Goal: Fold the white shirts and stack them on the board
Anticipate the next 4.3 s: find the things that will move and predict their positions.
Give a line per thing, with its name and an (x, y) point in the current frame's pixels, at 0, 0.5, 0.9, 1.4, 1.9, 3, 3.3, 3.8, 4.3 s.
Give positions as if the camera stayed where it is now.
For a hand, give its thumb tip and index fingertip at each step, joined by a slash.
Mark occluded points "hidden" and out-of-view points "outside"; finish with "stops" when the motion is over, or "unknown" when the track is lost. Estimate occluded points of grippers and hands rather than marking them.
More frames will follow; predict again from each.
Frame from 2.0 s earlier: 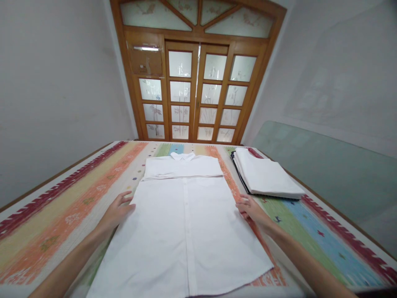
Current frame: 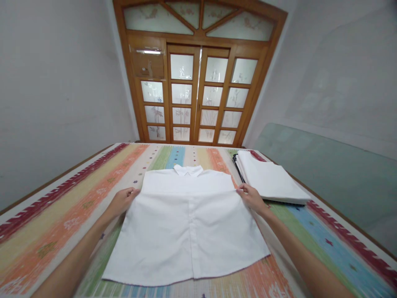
white collared button-up shirt: (189, 217) (189, 218) (190, 219) (188, 198) (188, 198) (188, 203) (188, 203) (187, 194) (186, 195)
left hand: (142, 191)/(137, 199) (137, 207)/(129, 208) (128, 211)/(128, 205) (146, 192)/(142, 192) (147, 193)/(143, 196) (142, 201)/(137, 195) (136, 207)/(129, 202) (137, 178)/(135, 176) (141, 196)/(138, 196)
right hand: (236, 191)/(238, 194) (240, 208)/(244, 205) (250, 212)/(245, 201) (232, 191)/(233, 188) (232, 192)/(234, 187) (237, 204)/(236, 206) (241, 207)/(247, 211) (240, 176)/(240, 180) (236, 197)/(238, 196)

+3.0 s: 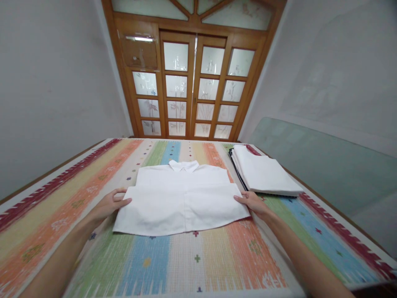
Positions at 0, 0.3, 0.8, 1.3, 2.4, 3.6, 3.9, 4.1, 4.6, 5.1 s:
white collared button-up shirt: (184, 199) (183, 199) (182, 191) (182, 191) (182, 193) (181, 193) (179, 192) (178, 192) (184, 198) (183, 197)
left hand: (135, 200)/(130, 193) (129, 205)/(121, 200) (129, 175)/(127, 174) (135, 194)/(132, 193) (127, 215)/(123, 208) (166, 204)/(165, 193) (195, 213)/(199, 202) (185, 213)/(192, 199) (153, 187)/(152, 175) (159, 182)/(153, 173)
right hand: (232, 199)/(231, 200) (236, 201)/(242, 205) (236, 171)/(236, 175) (231, 192)/(233, 190) (237, 208)/(237, 199) (204, 191)/(205, 183) (179, 173)/(180, 165) (178, 173)/(181, 163) (199, 180)/(203, 167) (203, 179)/(204, 169)

